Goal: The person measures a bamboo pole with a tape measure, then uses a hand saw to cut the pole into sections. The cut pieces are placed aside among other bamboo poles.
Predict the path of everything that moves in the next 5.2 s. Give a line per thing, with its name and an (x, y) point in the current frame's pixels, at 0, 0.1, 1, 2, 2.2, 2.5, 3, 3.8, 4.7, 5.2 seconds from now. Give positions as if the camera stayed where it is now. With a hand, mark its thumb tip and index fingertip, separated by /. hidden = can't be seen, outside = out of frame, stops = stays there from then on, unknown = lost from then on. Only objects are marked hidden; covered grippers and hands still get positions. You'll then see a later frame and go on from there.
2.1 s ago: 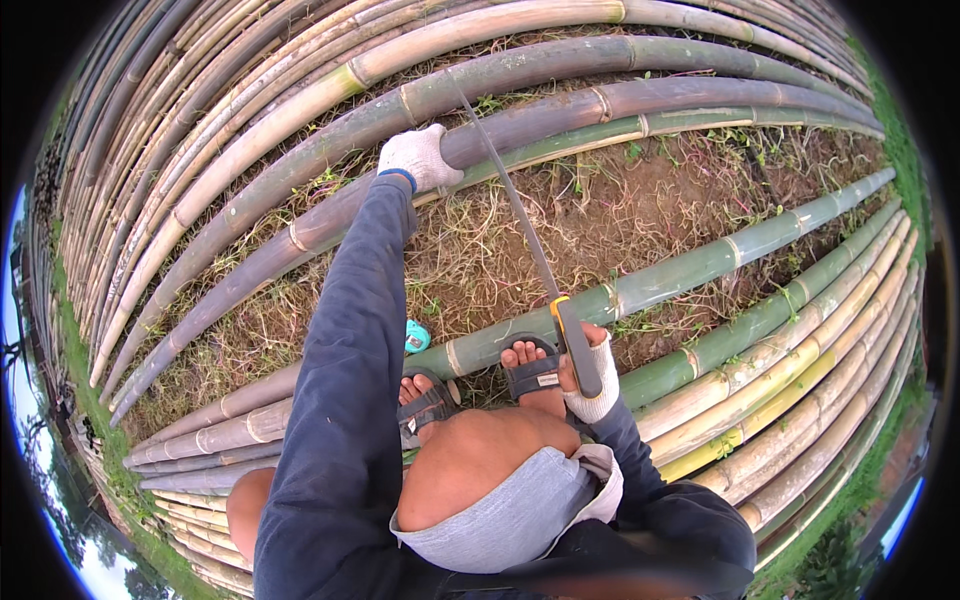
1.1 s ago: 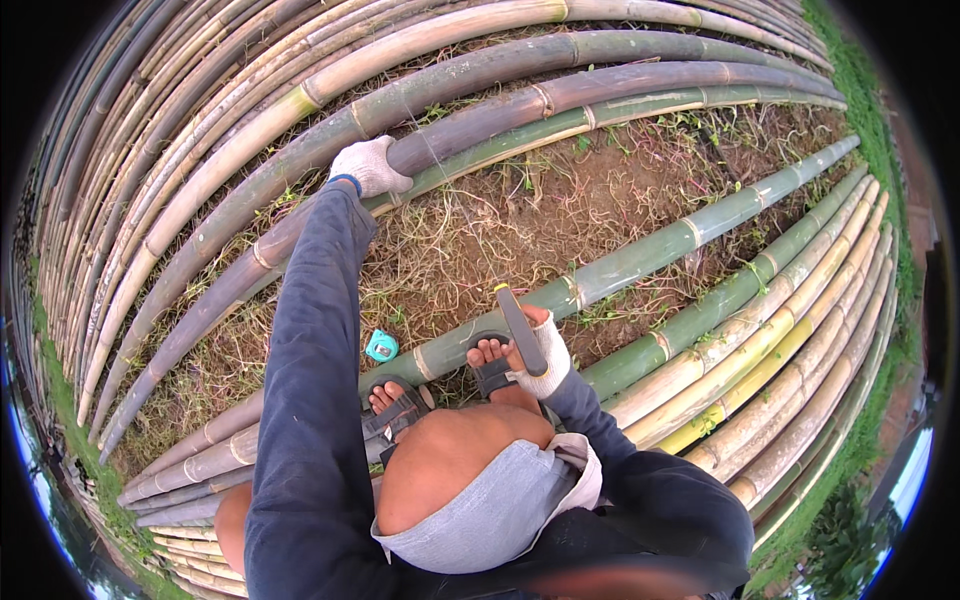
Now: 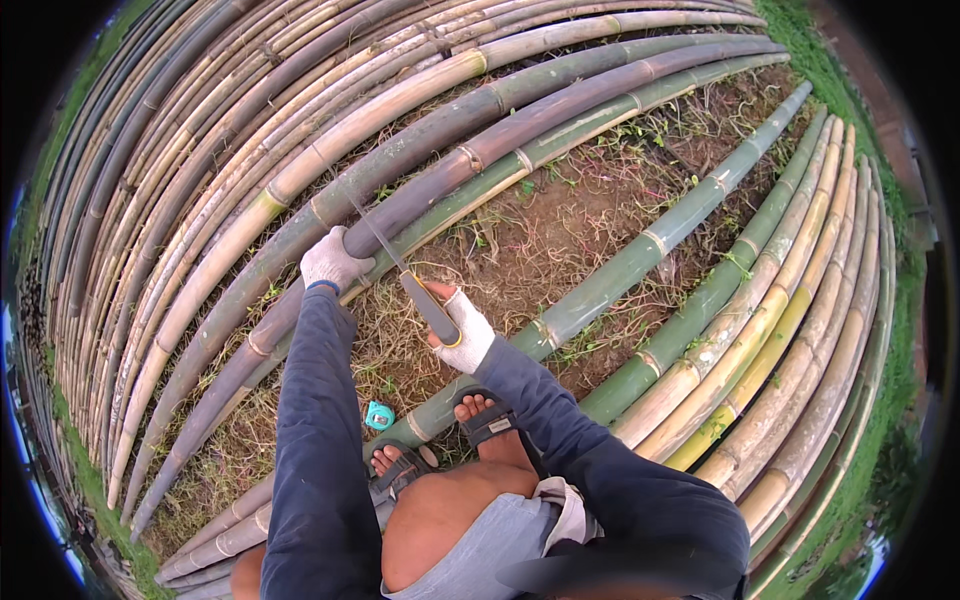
hand saw with yellow and gray handle: (399, 264) (400, 267) (461, 325) (424, 247) (488, 328) (390, 239) (420, 276) (409, 257) (478, 339) (465, 326)
long dark gray bamboo pole: (442, 177) (447, 174) (440, 182) (429, 196) (436, 185) stops
right hand: (442, 338)/(437, 290) (442, 345)/(439, 294) (506, 386)/(489, 367) (492, 337)/(490, 304) (529, 408)/(530, 377) (441, 313)/(431, 269) (466, 355)/(463, 312) (458, 335)/(451, 294) (522, 421)/(524, 383) (507, 406)/(504, 370)

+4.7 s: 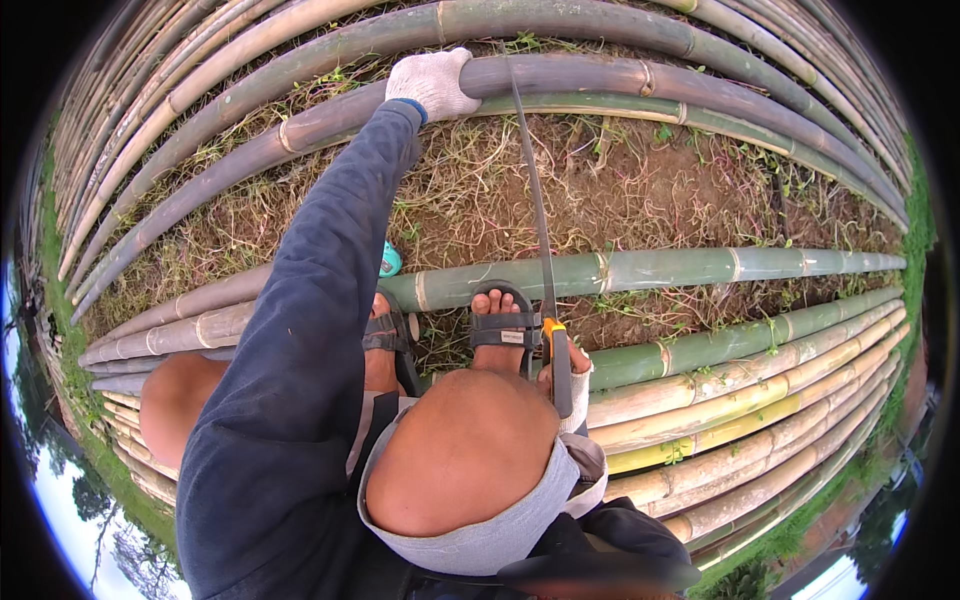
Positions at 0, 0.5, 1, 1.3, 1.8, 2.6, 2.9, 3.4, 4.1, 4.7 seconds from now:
hand saw with yellow and gray handle: (543, 247) (535, 225) (516, 102) (522, 148) (515, 39) (519, 108) (509, 66) (509, 53) (518, 44) (521, 47)
long dark gray bamboo pole: (593, 73) (590, 73) (593, 77) (594, 79) (595, 11) (580, 5) (581, 5) (583, 8) (567, 1) outside
left hand: (474, 99)/(463, 68) (474, 99)/(464, 66) (477, 103)/(466, 70) (472, 105)/(463, 73) (462, 31)/outside (458, 24)/outside (456, 23)/outside (456, 24)/outside stops
right hand: (540, 354)/(563, 318) (532, 330)/(549, 292) (517, 211)/(539, 166) (523, 258)/(544, 215) (511, 143)/(537, 92) (516, 215)/(540, 171) (505, 191)/(528, 142) (502, 153)/(528, 107) (522, 140)/(539, 116) (534, 160)/(549, 130)

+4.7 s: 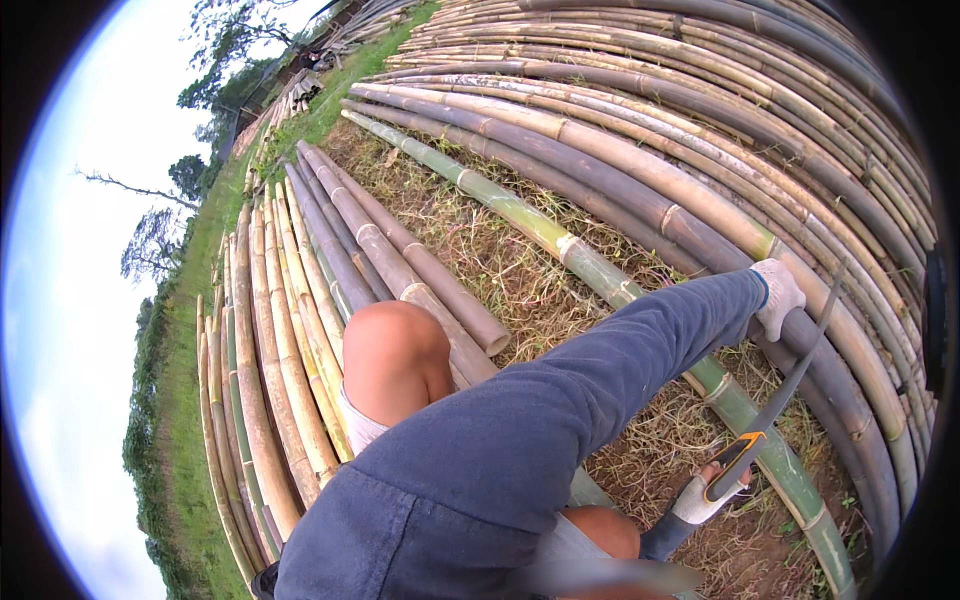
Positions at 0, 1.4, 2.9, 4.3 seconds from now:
hand saw with yellow and gray handle: (783, 394) (730, 469) (758, 414) (755, 413)
right hand: (709, 475)/(737, 466) (672, 516)/(694, 506) (675, 482)/(721, 471) (679, 473)/(723, 463)

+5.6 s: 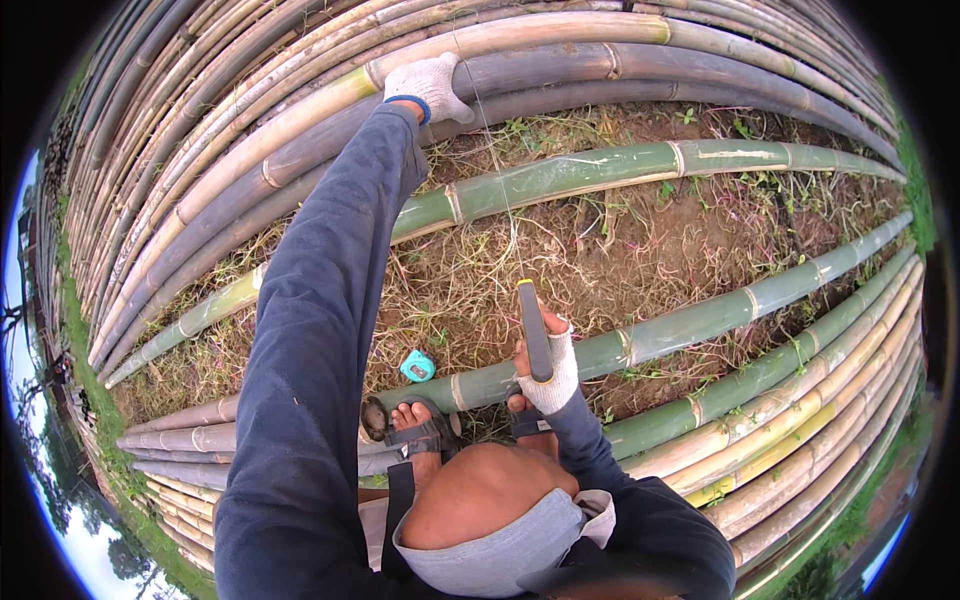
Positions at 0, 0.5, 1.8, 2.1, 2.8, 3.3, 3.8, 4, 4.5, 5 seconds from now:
hand saw with yellow and gray handle: (510, 222) (511, 206) (531, 274) (509, 275) (550, 344) (595, 429) (565, 208) (518, 153) (485, 140) (486, 142)
long dark gray bamboo pole: (562, 64) (560, 64) (559, 68) (557, 66) (570, 89) (559, 92) (590, 86) (575, 89) (565, 91) (566, 87)
left hand: (461, 110)/(452, 65) (456, 109)/(452, 69) (455, 106)/(452, 67) (459, 105)/(452, 69) (477, 124)/(461, 78) (464, 131)/(448, 84) (460, 136)/(441, 84) (463, 141)/(443, 98) (457, 138)/(445, 100) (451, 136)/(444, 98)
right hand: (522, 351)/(543, 303) (528, 344)/(547, 291) (534, 401)/(546, 356) (510, 399)/(537, 352) (569, 475)/(577, 433) (614, 539)/(639, 507) (576, 336)/(609, 294) (537, 267)/(567, 219) (501, 235)/(523, 182) (507, 238)/(526, 186)

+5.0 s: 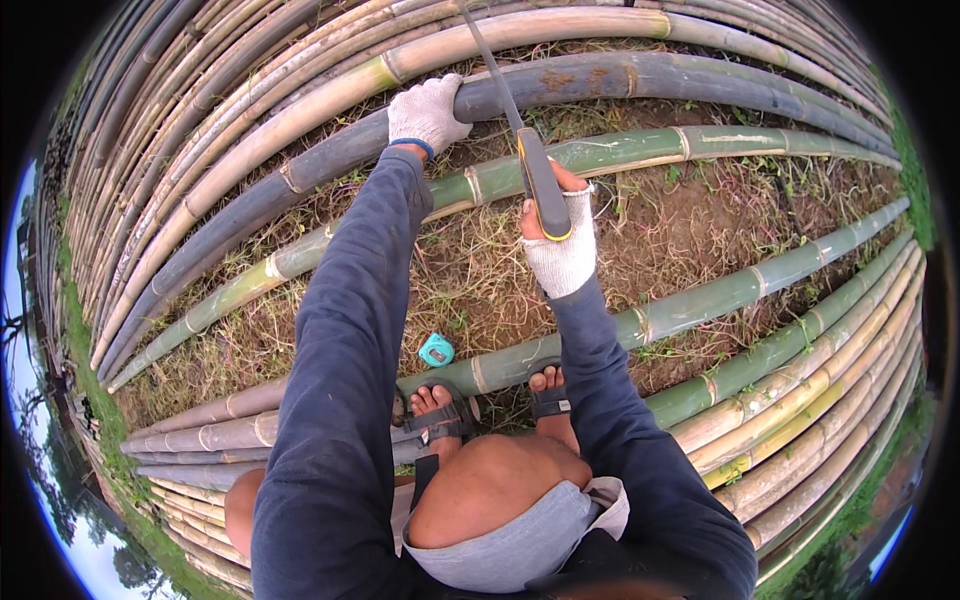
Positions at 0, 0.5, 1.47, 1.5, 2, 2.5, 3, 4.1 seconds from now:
hand saw with yellow and gray handle: (514, 117) (515, 117) (539, 238) (535, 228) (558, 266) (698, 268) (680, 236) (680, 236)
long dark gray bamboo pole: (578, 75) (583, 78) (584, 84) (587, 81) (578, 77) (637, 57) stops
dark gray bamboo section: hidden hidden hidden hidden hidden (176, 371) (206, 450) (245, 374)
left hand: (468, 121)/(460, 85) (468, 123)/(460, 86) (468, 128)/(456, 86) (468, 128)/(455, 85) (446, 126)/(436, 82) (466, 234)/(453, 172) (478, 358)/(479, 271) (295, 299)/(312, 289)
right hand: (531, 211)/(550, 161) (534, 204)/(552, 153) (553, 344)/(573, 293) (554, 344)/(573, 293) (595, 385)/(613, 352) (661, 361)/(678, 319) (557, 255)/(553, 192) (644, 207)/(635, 209)

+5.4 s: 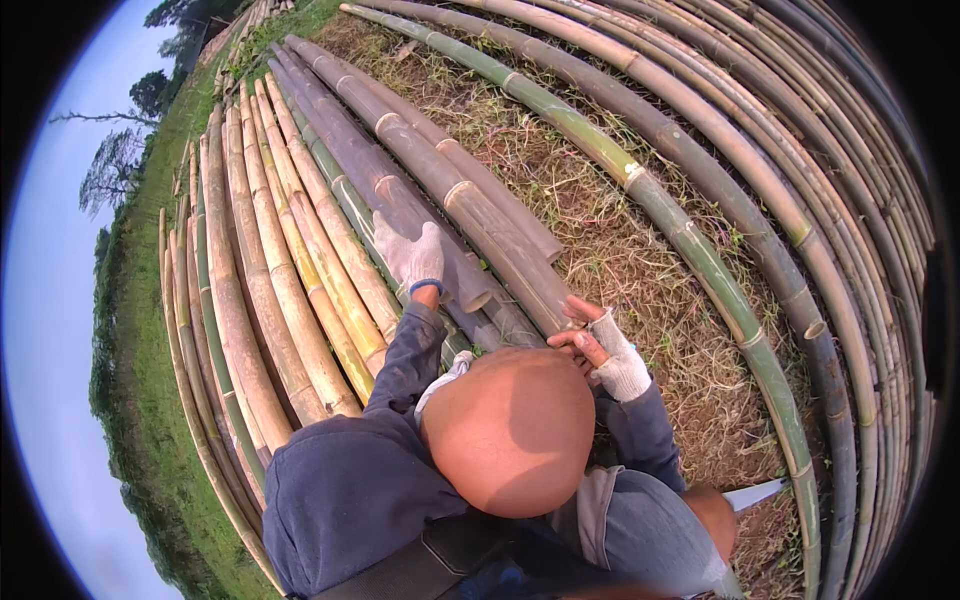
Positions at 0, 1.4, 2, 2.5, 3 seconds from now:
hand saw with yellow and gray handle: (750, 495) (696, 501) (723, 485) (724, 513) (777, 553)
turquoise tape measure: hidden (655, 336) (710, 504) (672, 540) (706, 597)
long dark gray bamboo pole: (830, 397) (830, 397) (830, 397) (830, 397) (804, 470)
dark gray bamboo section: (465, 202) hidden (438, 169) (438, 169) hidden
left hand: (427, 224)/(371, 216) (652, 344)/(665, 311) (703, 505)/(721, 470) (709, 500)/(726, 484) (808, 378)/(833, 372)
right hand: (581, 336)/(573, 303) (636, 480)/(665, 482) (691, 453)/(695, 438) (659, 527)/(659, 503) (700, 595)/(695, 582)

